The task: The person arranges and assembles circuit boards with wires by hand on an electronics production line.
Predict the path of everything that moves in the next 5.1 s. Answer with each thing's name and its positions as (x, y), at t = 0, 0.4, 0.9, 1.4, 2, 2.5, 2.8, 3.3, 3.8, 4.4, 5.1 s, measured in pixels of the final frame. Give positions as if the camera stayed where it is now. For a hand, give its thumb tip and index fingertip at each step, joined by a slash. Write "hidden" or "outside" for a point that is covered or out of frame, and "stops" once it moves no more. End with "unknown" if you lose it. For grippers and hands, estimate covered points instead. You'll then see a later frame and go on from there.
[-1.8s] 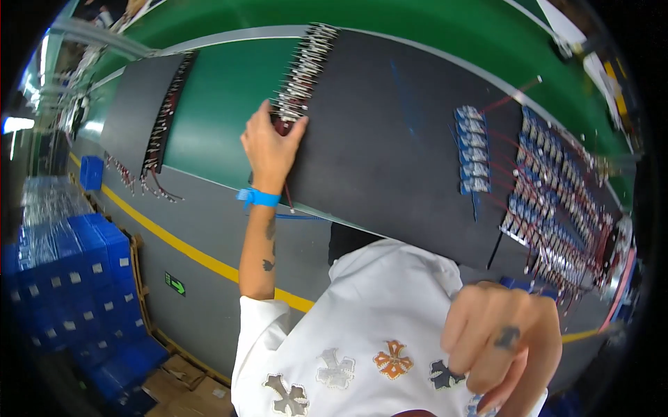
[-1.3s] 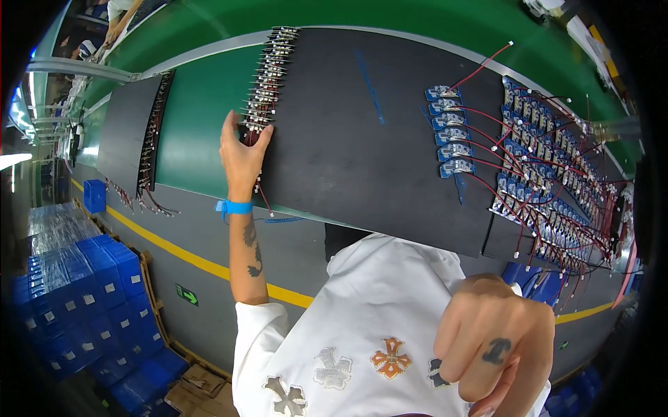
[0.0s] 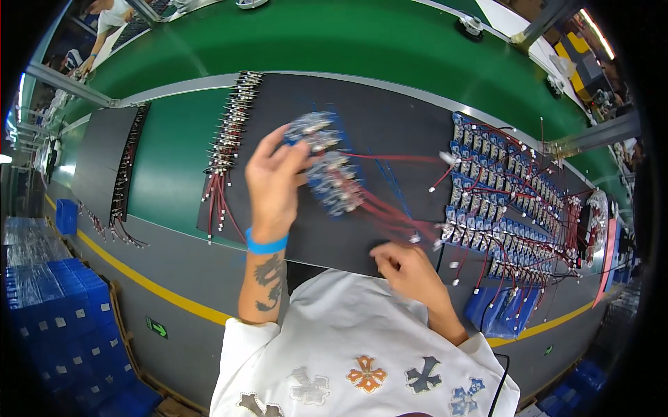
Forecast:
blue circuit board panel with red wires: (326, 164) (241, 243) (339, 244) (354, 217) (363, 224) (357, 226) (353, 223) (357, 221) (356, 218) (391, 162) (396, 166)
thin blue edge strip: hidden (331, 132) (388, 183) hidden hidden hidden hidden hidden hidden hidden hidden
thin blue edge strip: hidden hidden (359, 242) (377, 212) (382, 223) (374, 230) (373, 224) (375, 226) (376, 222) (404, 195) (409, 198)
left hand: (303, 144)/(293, 127) (221, 218)/(232, 208) (318, 217)/(322, 207) (333, 220)/(343, 231) (351, 218)/(365, 215) (344, 219)/(356, 227) (341, 212)/(353, 221) (355, 227)/(361, 222) (348, 225)/(351, 217) (329, 179)/(327, 184) (331, 197)/(329, 195)
right hand: (375, 267)/(372, 259) (331, 196)/(338, 165) (361, 250)/(358, 243) (365, 261)/(373, 268) (371, 264)/(380, 281) (361, 267)/(359, 276) (366, 246)/(370, 258) (368, 233)/(369, 251) (369, 229)/(366, 244) (405, 188)/(394, 205) (410, 192)/(398, 208)

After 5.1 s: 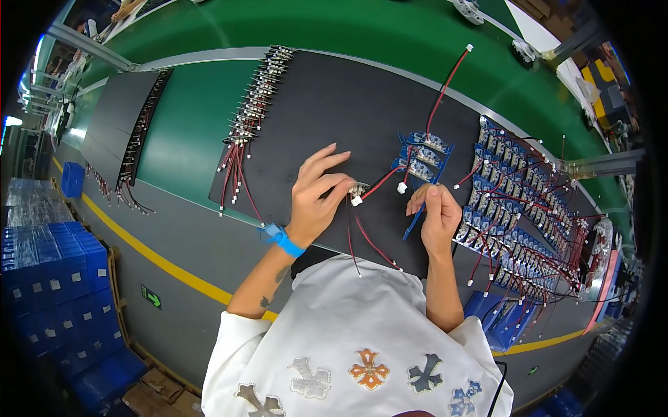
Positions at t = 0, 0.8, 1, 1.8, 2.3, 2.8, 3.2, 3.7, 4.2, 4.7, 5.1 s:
blue circuit board panel with red wires: (422, 158) (359, 220) (362, 227) (361, 235) (353, 243) (358, 207) (360, 201) (353, 209) (354, 212) (354, 209) (357, 214)
thin blue edge strip: (430, 193) (369, 249) (371, 259) (370, 267) (387, 275) (415, 177) (408, 163) hidden hidden hidden hidden
left hand: (352, 182)/(349, 179) (340, 181)/(345, 203) (346, 181)/(354, 205) (349, 189)/(360, 211) (345, 198)/(353, 216) (350, 188)/(348, 192) (360, 191)/(353, 192) (367, 228)/(349, 207) (365, 238)/(347, 214) (334, 234)/(324, 212) (340, 232)/(342, 221)
right hand: (431, 186)/(417, 202) (365, 236)/(376, 243) (369, 242)/(375, 249) (370, 255)/(372, 260) (388, 242)/(388, 258) (417, 162)/(434, 172) (374, 207)/(364, 188) (374, 229)/(371, 218) (374, 232)/(369, 220) (374, 232)/(376, 216) (382, 251)/(383, 237)

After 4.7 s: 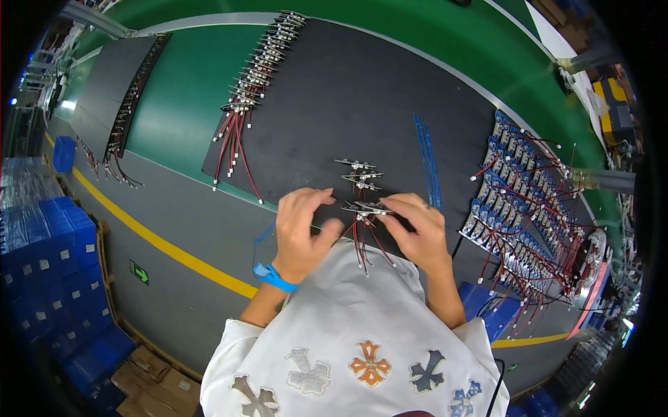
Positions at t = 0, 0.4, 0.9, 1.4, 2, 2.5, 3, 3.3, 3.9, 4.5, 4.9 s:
left hand: (339, 216)/(330, 192) (344, 214)/(348, 203) (312, 192)/(308, 186) (365, 233)/(345, 219) (347, 207)/(344, 197) (349, 219)/(338, 185) (355, 218)/(335, 167) (370, 221)/(352, 163) (372, 219)/(361, 166) (352, 225)/(339, 182) (353, 229)/(340, 179)
right hand: (382, 217)/(386, 200) (388, 238)/(392, 223) (374, 211)/(373, 198) (379, 225)/(375, 211) (379, 178)/(378, 163) (386, 194)/(387, 177) (386, 197)/(387, 173) (390, 212)/(377, 154) (388, 213)/(367, 168) (393, 213)/(376, 172) (391, 213)/(380, 173)

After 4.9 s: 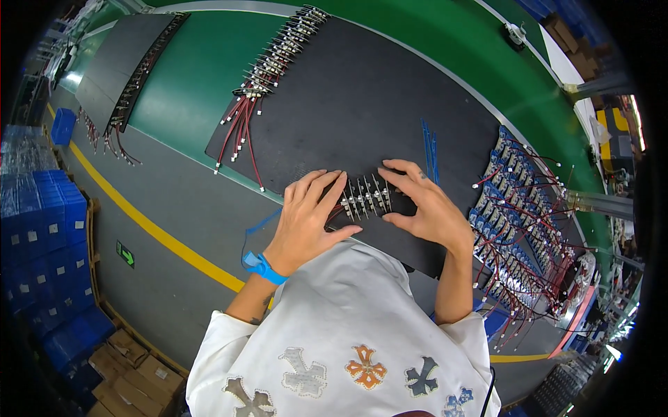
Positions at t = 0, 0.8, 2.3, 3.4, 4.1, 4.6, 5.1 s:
blue circuit board panel with red wires: (365, 197) (365, 197) (345, 206) (238, 112) (251, 113) stops
left hand: (352, 226)/(344, 175) (340, 219)/(340, 206) (330, 228)/(327, 225) (255, 133)/(213, 110) (247, 89)/(243, 95) (248, 89)/(243, 89) (250, 98)/(250, 89)
right hand: (391, 214)/(385, 173) (387, 201)/(393, 185) (372, 203)/(367, 191) (269, 88)/(264, 84) (273, 96)/(276, 94) stops

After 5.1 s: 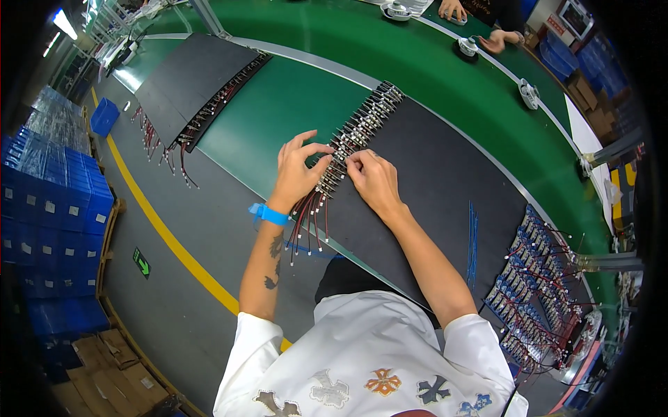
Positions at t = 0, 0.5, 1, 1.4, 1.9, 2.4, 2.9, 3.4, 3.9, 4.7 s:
blue circuit board panel with red wires: hidden hidden hidden hidden hidden hidden (512, 306) (512, 306) (521, 302) (483, 286)
left hand: (329, 158)/(329, 150) (331, 158)/(328, 152) (329, 159)/(329, 153) (328, 159)/(327, 150) (334, 200)/(312, 151) (330, 196)/(311, 154) (325, 210)/(285, 156) (321, 196)/(297, 162) (372, 259)/(374, 219) (449, 289)/(452, 283)
right hand: (350, 162)/(353, 163) (350, 160)/(354, 162) (349, 161)/(352, 163) (348, 162)/(351, 162) (362, 151)/(363, 154) (367, 164)/(365, 162) (390, 264)/(389, 256) (404, 294)/(403, 288) (472, 316)/(492, 307) (457, 336)/(475, 314)

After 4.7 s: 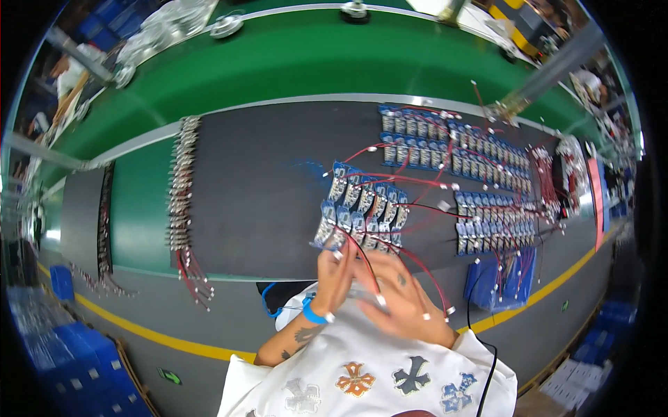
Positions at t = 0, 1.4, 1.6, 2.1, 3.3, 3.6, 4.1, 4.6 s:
blue circuit board panel with red wires: (357, 230) (260, 247) (247, 238) (254, 209) (263, 244) (258, 244) (267, 244) (259, 244)
blue circuit board panel with red wires: (367, 194) (404, 214) (409, 206) (388, 212) stops
left hand: (350, 245)/(355, 235) (247, 235)/(272, 243) (235, 235)/(258, 228) (271, 237)/(277, 213) (271, 231)/(293, 237) (270, 234)/(285, 236) (279, 235)/(296, 239) (266, 217)/(283, 221)
right hand: (366, 296)/(356, 268) (403, 203)/(403, 215) (433, 186)/(430, 183) (312, 256)/(312, 256) (309, 279)/(317, 288) (307, 277)/(318, 283) (307, 247)/(313, 253) (323, 223)/(323, 242)

